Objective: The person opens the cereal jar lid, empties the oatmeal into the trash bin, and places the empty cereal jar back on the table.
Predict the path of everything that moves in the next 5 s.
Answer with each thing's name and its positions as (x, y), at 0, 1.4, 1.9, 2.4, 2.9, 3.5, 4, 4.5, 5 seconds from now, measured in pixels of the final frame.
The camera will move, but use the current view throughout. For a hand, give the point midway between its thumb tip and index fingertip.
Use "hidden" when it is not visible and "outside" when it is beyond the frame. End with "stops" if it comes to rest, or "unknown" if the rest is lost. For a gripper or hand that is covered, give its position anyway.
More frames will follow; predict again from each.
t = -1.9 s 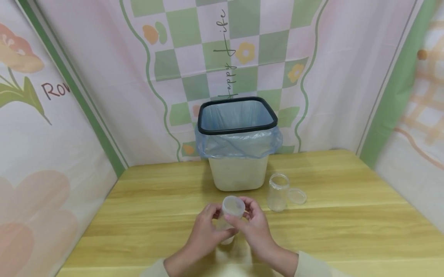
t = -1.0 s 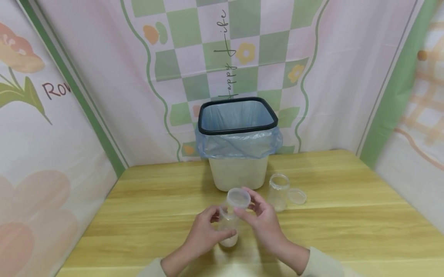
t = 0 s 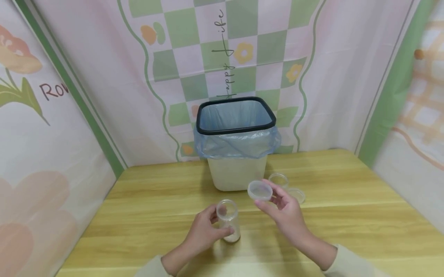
round translucent jar lid: (259, 190) (273, 199) (266, 202) (258, 207) (255, 210) (252, 213) stops
right hand: (269, 190) (280, 200) (272, 202) (265, 207) (261, 208) (260, 212) (259, 215) (258, 217) (260, 213)

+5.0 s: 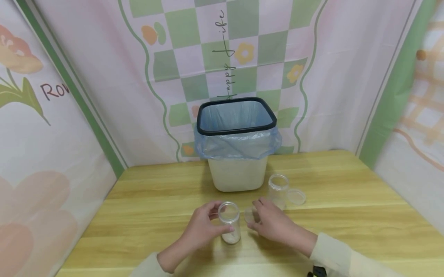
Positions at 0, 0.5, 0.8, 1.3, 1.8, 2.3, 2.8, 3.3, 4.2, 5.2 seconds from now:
clear plastic cereal jar: (230, 223) (229, 223) (230, 223) (234, 223) (238, 223) (237, 222) (238, 223) (241, 220) (248, 216) (257, 212)
left hand: (240, 216) (240, 215) (239, 214) (238, 215) (239, 216) (239, 218) (239, 218) (229, 201) (218, 148) (227, 128)
right hand: (260, 214) (258, 219) (257, 219) (251, 222) (249, 225) (247, 225) (247, 225) (250, 223) (257, 221) (265, 214)

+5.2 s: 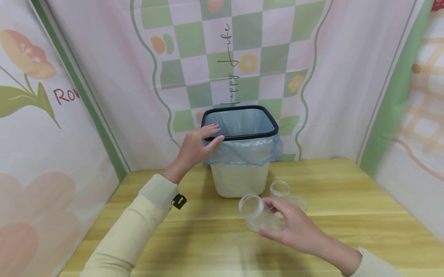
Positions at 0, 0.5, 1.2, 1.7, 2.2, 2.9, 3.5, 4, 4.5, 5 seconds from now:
clear plastic cereal jar: (259, 215) (268, 202) (285, 153) (286, 120) (279, 103) (266, 101) (263, 105) (260, 108) stops
right hand: (267, 218) (275, 206) (293, 159) (297, 128) (290, 106) (281, 100) (276, 100) (272, 105) (268, 108) (266, 109)

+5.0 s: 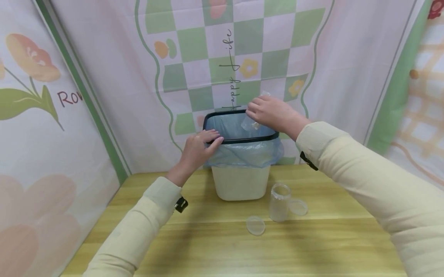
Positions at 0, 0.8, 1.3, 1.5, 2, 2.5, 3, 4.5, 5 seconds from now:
clear plastic cereal jar: (258, 112) (255, 111) (251, 111) (249, 111) (245, 107) (242, 114) (244, 110) (248, 100) (248, 105)
right hand: (267, 112) (258, 113) (253, 114) (252, 116) (248, 113) (250, 120) (250, 116) (251, 109) (253, 112)

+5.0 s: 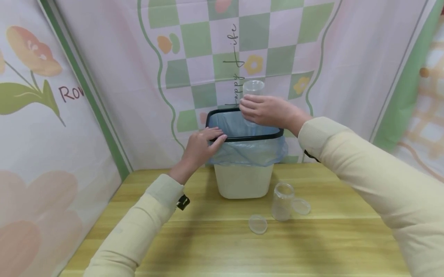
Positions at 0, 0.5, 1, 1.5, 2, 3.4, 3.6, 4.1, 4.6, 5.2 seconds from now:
clear plastic cereal jar: (253, 102) (252, 107) (252, 107) (260, 103) (263, 102) (276, 106) (279, 107) (287, 110) (296, 118) (303, 133)
right hand: (257, 109) (258, 110) (258, 113) (263, 106) (270, 101) (291, 107) (293, 109) (300, 113) (308, 122) (311, 140)

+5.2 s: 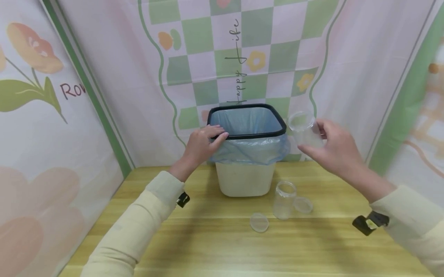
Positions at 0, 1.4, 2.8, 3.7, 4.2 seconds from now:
clear plastic cereal jar: (306, 132) (287, 188) (270, 230) (264, 234) (265, 233)
right hand: (314, 138) (294, 189) (276, 229) (271, 234) (272, 232)

